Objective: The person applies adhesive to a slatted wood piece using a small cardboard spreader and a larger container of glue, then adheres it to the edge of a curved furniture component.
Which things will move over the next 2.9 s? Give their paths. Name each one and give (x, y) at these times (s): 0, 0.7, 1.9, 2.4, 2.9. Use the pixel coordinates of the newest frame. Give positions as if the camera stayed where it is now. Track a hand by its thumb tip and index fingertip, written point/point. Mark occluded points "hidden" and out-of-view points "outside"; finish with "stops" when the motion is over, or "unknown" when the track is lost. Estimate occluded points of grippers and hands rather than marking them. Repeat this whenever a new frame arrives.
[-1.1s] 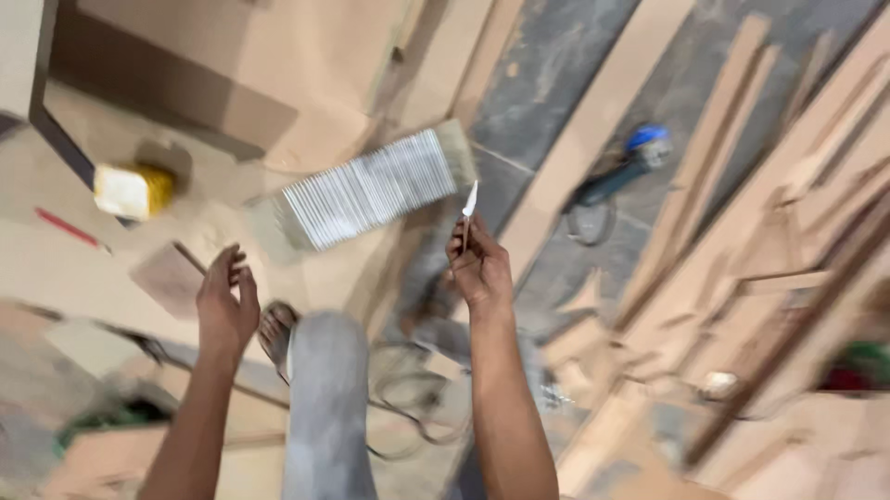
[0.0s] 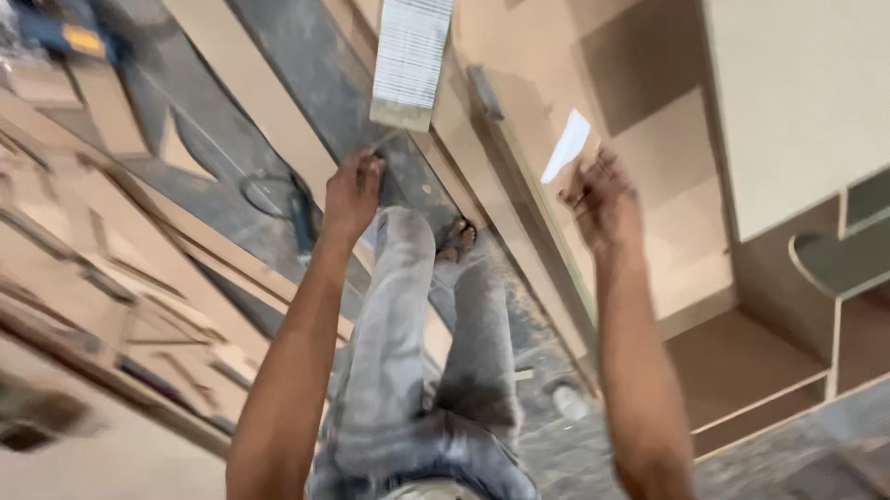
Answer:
small cardboard glue spreader: (569, 150) (507, 87) (529, 83) (505, 115) (522, 104)
left hand: (378, 167)/(375, 152) (417, 152)/(411, 138) stops
right hand: (585, 166)/(588, 143) (510, 89)/(504, 82) (531, 84)/(530, 82) (511, 117)/(510, 115) (522, 101)/(520, 99)

